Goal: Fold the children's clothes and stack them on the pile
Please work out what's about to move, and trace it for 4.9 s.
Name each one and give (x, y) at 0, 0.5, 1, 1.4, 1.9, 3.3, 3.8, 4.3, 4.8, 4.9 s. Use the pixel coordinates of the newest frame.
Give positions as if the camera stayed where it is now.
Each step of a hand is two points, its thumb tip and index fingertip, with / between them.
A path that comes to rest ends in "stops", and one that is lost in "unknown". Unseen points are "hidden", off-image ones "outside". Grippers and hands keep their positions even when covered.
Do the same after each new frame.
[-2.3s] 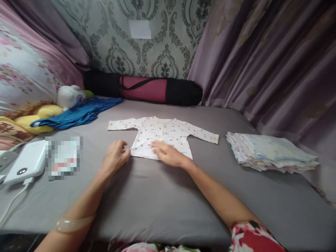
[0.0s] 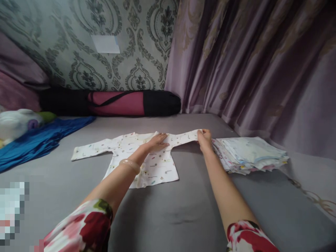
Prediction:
left hand: (168, 145)/(167, 135) (172, 148)/(169, 133) (162, 142)/(160, 130) (134, 145)/(136, 140) (134, 146)/(140, 138) (130, 147)/(136, 139) (135, 142)/(138, 138) (140, 145)/(141, 142) stops
right hand: (197, 131)/(198, 129) (188, 122)/(189, 121) (173, 122)/(175, 121) (146, 129)/(147, 131) (155, 136)/(159, 130) (133, 145)/(137, 136) (145, 138)/(148, 131) (154, 138)/(160, 130) (148, 140)/(151, 133) (141, 143)/(143, 135)

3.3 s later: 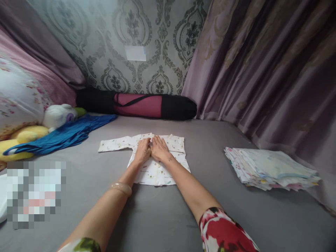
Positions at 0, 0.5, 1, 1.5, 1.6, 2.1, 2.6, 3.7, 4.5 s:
left hand: (148, 146)/(153, 140) (153, 143)/(155, 139) (157, 146)/(157, 142) (155, 144)/(157, 143) (154, 145)/(157, 142) (104, 140)/(97, 141) (104, 140)/(100, 140) (140, 121)/(140, 124) (144, 142)/(145, 135)
right hand: (151, 145)/(153, 137) (162, 140)/(165, 133) (170, 140)/(176, 134) (164, 142)/(167, 135) (158, 144)/(160, 137) (147, 141)/(144, 140) (137, 142)/(138, 136) (161, 132)/(157, 136) (166, 137)/(165, 131)

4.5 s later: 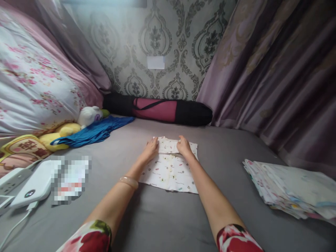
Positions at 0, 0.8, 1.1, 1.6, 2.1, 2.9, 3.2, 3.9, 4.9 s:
left hand: (158, 145)/(159, 139) (153, 151)/(154, 145) (152, 152)/(151, 145) (151, 154)/(148, 152) (148, 153)/(149, 149) (152, 152)/(153, 145) (153, 155)/(157, 148) (154, 156)/(157, 151) (156, 162)/(158, 151)

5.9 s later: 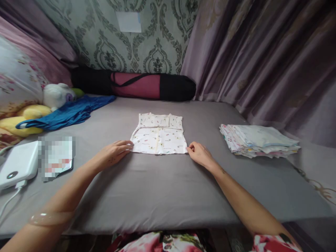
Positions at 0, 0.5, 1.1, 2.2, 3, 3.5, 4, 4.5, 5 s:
white patterned baby shirt: (160, 134) (160, 135) (160, 134) (161, 121) stops
left hand: (129, 151)/(134, 151) (125, 152)/(134, 151) (132, 147)/(136, 146) (141, 112)/(140, 112) (151, 115)/(150, 111) (158, 123)/(157, 117) (157, 120)/(156, 115) (158, 122)/(159, 117) (154, 122)/(153, 117)
right hand: (188, 148)/(189, 151) (187, 151)/(183, 143) (186, 147)/(181, 147) (181, 115)/(181, 115) (169, 116)/(169, 110) (160, 123)/(158, 117) (162, 120)/(161, 114) (160, 122)/(159, 116) (164, 122)/(164, 116)

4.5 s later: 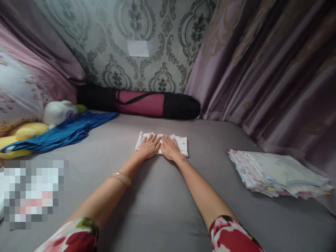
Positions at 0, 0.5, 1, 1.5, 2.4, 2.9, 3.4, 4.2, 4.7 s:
left hand: (160, 144)/(160, 138) (155, 144)/(155, 137) (151, 141)/(151, 135) (148, 141)/(148, 135) (145, 142)/(144, 136) (149, 145)/(150, 139) (145, 143)/(147, 136) (147, 144)/(149, 138) (148, 145)/(149, 139)
right hand: (162, 144)/(161, 137) (166, 144)/(166, 137) (169, 143)/(170, 136) (172, 142)/(174, 135) (179, 143)/(183, 138) (156, 142)/(157, 135) (150, 140)/(150, 133) (157, 142)/(159, 135) (169, 142)/(173, 136)

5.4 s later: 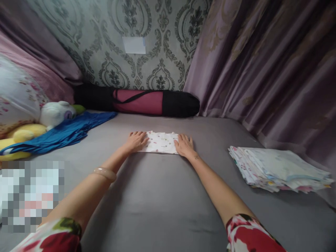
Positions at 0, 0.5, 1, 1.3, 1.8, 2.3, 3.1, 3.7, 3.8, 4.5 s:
white patterned baby shirt: (162, 143) (162, 143) (164, 137) (167, 157) (164, 169) stops
left hand: (147, 139)/(148, 135) (148, 136)/(146, 133) (145, 129)/(145, 126) (138, 152)/(143, 150) (128, 183)/(140, 178) (163, 167)/(165, 156) (171, 176)/(169, 157) (173, 171)/(172, 157) (163, 164)/(165, 153) (143, 159)/(145, 151)
right hand: (176, 140)/(178, 136) (179, 139)/(179, 136) (188, 134)/(189, 132) (197, 157)/(192, 156) (203, 182)/(192, 183) (166, 167)/(165, 154) (176, 164)/(177, 153) (180, 161)/(182, 151) (175, 160)/(177, 149) (163, 163)/(164, 151)

